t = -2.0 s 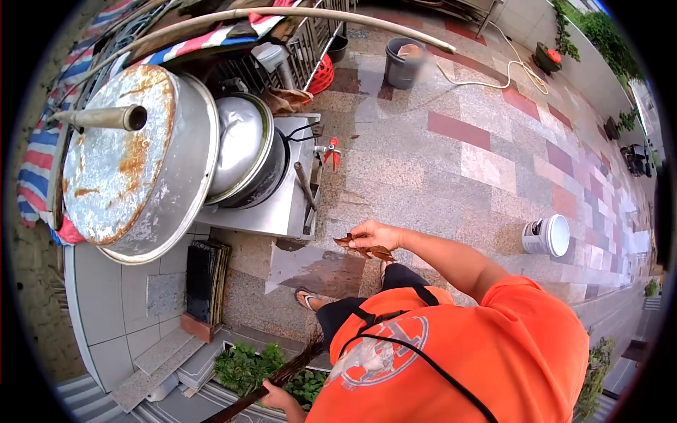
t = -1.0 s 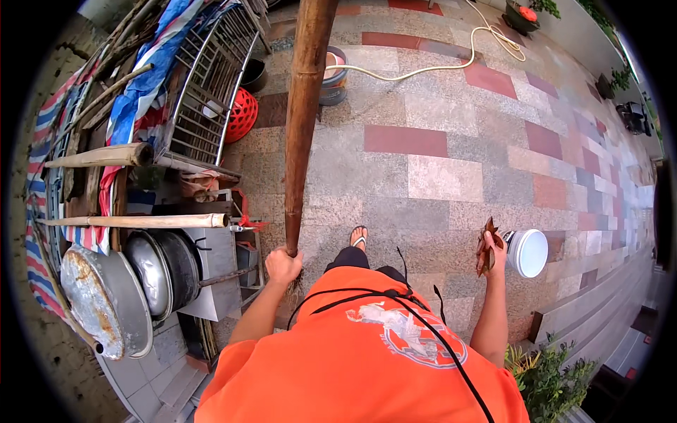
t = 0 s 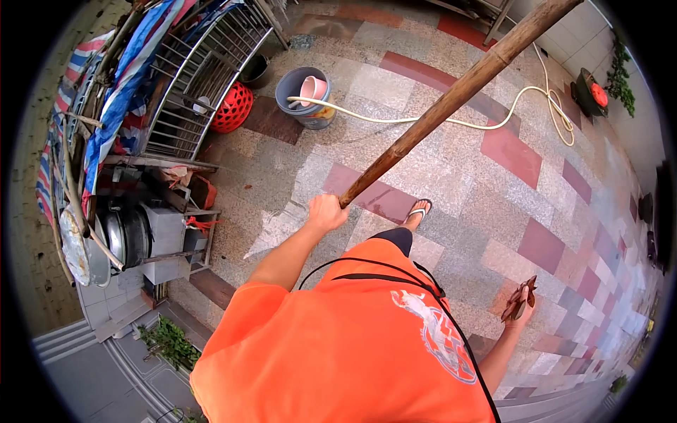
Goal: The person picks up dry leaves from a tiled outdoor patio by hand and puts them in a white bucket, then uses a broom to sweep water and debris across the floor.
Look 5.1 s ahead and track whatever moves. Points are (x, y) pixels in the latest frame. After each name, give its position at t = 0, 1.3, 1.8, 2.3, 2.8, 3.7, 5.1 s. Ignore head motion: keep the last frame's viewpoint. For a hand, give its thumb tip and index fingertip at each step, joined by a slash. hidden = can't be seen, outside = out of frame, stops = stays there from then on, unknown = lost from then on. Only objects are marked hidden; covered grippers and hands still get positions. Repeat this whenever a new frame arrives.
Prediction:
bunch of dry brown leaves: (518, 300) (616, 149) (608, 76) (587, 27) (583, 10) hidden hidden
twig broom with bamboo handle: (397, 151) (498, 39) (504, 30) (500, 10) (508, 12) outside outside
left hand: (345, 205)/(335, 203) (504, 91)/(493, 89) (518, 77)/(510, 76) (533, 64)/(529, 65) (553, 69)/(552, 71) (534, 33)/(532, 33) (543, 23)/(545, 27)
right hand: (526, 285)/(522, 283) (616, 140)/(614, 141) (606, 68)/(604, 71) (586, 27)/(584, 23) (584, 11)/(583, 9) unknown

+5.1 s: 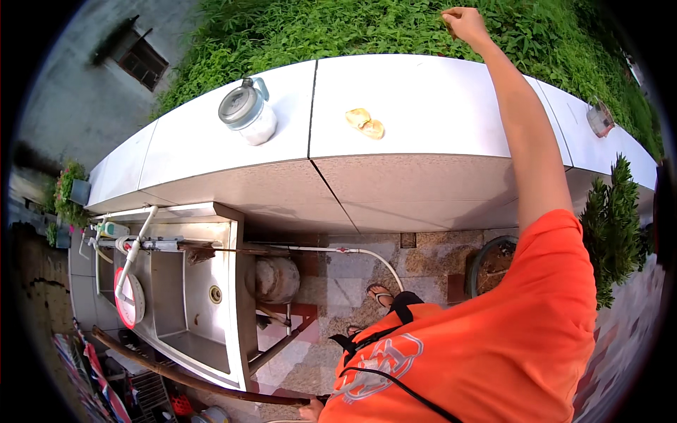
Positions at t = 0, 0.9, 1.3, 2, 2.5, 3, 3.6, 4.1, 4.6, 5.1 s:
twig broom with bamboo handle: (217, 392) (225, 405) (228, 408) outside outside outside outside outside outside outside
left hand: (310, 392)/(311, 401) (313, 394)/(317, 404) (313, 396)/(317, 405) (323, 417)/(325, 420) outside outside outside outside outside outside
right hand: (445, 14)/(445, 14) (424, 32)/(420, 41) (450, 2)/outside (205, 306)/(192, 303) (203, 413)/(195, 408) (214, 422)/(209, 419) (229, 420)/(228, 419) outside outside outside

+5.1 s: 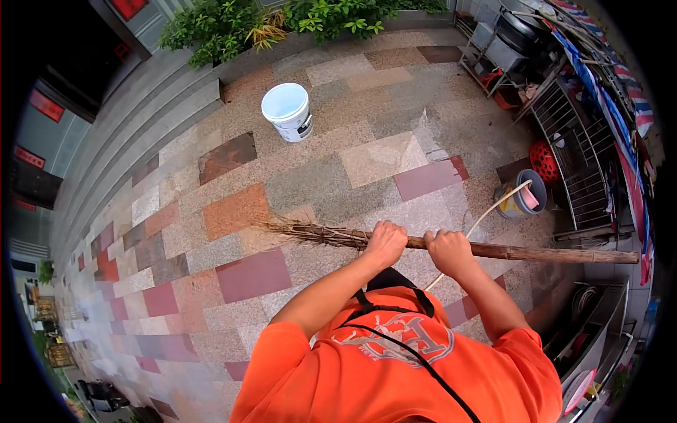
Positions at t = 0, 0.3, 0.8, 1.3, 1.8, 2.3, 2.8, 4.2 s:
twig broom with bamboo handle: (418, 243) (418, 198) (422, 156) (385, 108) (388, 90) (455, 99) (387, 75) (461, 66)
white plastic bucket: (288, 111) (288, 111) (288, 111) (288, 111) (284, 118) (286, 115) (306, 89) (386, 55)
left hand: (394, 240)/(394, 234) (339, 182)/(331, 174) (263, 156)/(261, 163) (272, 127)/(269, 133) (273, 134)/(271, 139) (268, 133)/(270, 134) (287, 94)/(286, 96) (373, 53)/(370, 56)
right hand: (433, 250)/(436, 241) (447, 214)/(451, 209) (431, 188)/(437, 196) (386, 117)/(389, 126) (396, 99)/(395, 92) (451, 103)/(457, 102) (387, 84)/(393, 82) (458, 65)/(465, 67)

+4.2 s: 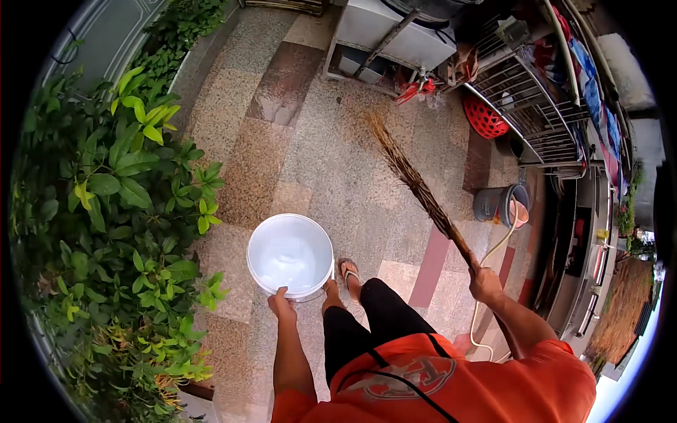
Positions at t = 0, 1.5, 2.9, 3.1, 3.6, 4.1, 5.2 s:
twig broom with bamboo handle: (453, 233) (321, 104) (343, 77) (306, 69) (325, 70) (332, 110) (336, 163)
white plastic bucket: (290, 256) (243, 187) (216, 95) (220, 97) (234, 85) (225, 93) (226, 157)
left hand: (284, 287)/(282, 286) (238, 204)/(237, 213) (236, 80)/(214, 89) (231, 89)/(215, 101) (233, 84)/(224, 95) (218, 95)/(209, 103) (213, 152)/(211, 163)
right hand: (469, 270)/(470, 249) (368, 114)/(351, 103) (360, 98)/(363, 87) (328, 88)/(328, 76) (330, 92)/(339, 83) (341, 149)/(350, 136) (366, 199)/(356, 176)

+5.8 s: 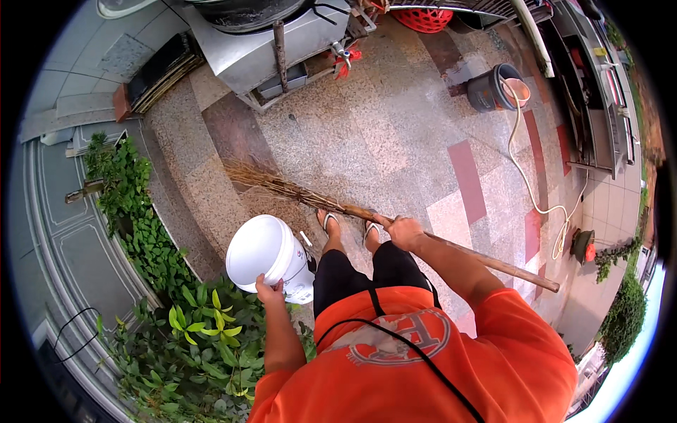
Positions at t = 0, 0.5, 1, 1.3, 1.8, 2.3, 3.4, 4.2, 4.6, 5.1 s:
twig broom with bamboo handle: (358, 213) (479, 188) (485, 213) (513, 203) (515, 217) (540, 244) (541, 283) (547, 255) (546, 255) (539, 263)
white plastic bucket: (271, 259) (290, 239) (354, 219) (376, 184) (397, 133) (444, 124) (521, 193) (520, 201) stops
pink plastic water scoop: (515, 92) (515, 92) (515, 92) (515, 92) (515, 92) (515, 92) (515, 92) (509, 92) (521, 98) (560, 179)
long pale yellow hose: (532, 199) (532, 199) (532, 199) (532, 199) (532, 199) (532, 199) (532, 199) (530, 177) (540, 175) (559, 193)
left hand: (262, 273)/(266, 275) (277, 259)/(277, 261) (338, 227)/(329, 226) (361, 199)/(353, 199) (388, 153)/(377, 155) (439, 146)/(427, 146) (515, 189)/(509, 187) (501, 95)/(493, 94) (511, 101)/(509, 99) (555, 170)/(553, 165)
right hand: (395, 229)/(382, 212) (488, 219)/(488, 204) (496, 238)/(496, 224) (516, 230)/(518, 218) (523, 250)/(525, 238) (549, 276)/(550, 267) (544, 300)/(540, 303) (555, 269)/(551, 274) (554, 271)/(550, 277) (540, 279)/(535, 283)

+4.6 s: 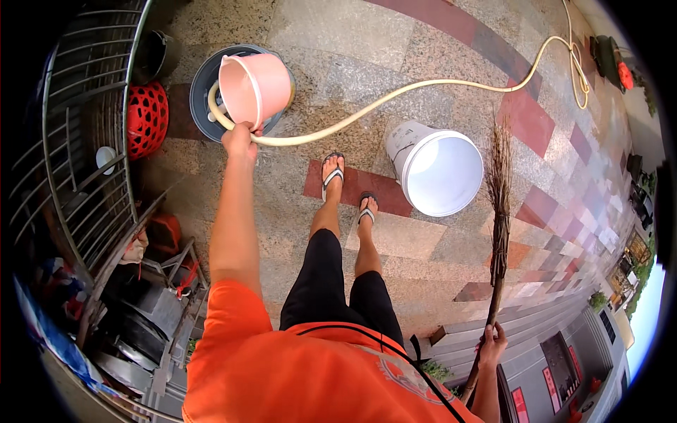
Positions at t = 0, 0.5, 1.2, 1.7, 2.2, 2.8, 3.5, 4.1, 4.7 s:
twig broom with bamboo handle: (498, 273) (489, 285) (456, 302) (447, 309) (469, 293) (499, 260) (455, 204) (432, 138) (272, 205)
grey bucket with yellow label: (235, 93) (235, 93) (235, 93) (235, 93) (235, 93) (235, 93) (243, 93) (250, 176) (277, 271)
pink plastic water scoop: (255, 89) (439, 205) (435, 242) (427, 157) (424, 161) (424, 161) hidden hidden hidden
long pale yellow hose: (455, 81) (512, 107) (512, 122) (483, 95) (494, 101) (504, 89) stops
left hand: (251, 123)/(251, 120) (397, 222)/(389, 208) (429, 227)/(423, 222) (431, 172)/(422, 160) (418, 204)/(413, 185) (290, 158)/(289, 164) (268, 130)/(267, 126) (267, 210)/(264, 204) (312, 286)/(311, 283)
right hand: (489, 328)/(494, 322) (475, 327)/(477, 322) (443, 335)/(448, 330) (433, 348)/(436, 343) (453, 335)/(454, 330) (493, 315)/(501, 303) (475, 290)/(485, 272) (496, 208)/(499, 184) (297, 188)/(277, 183)

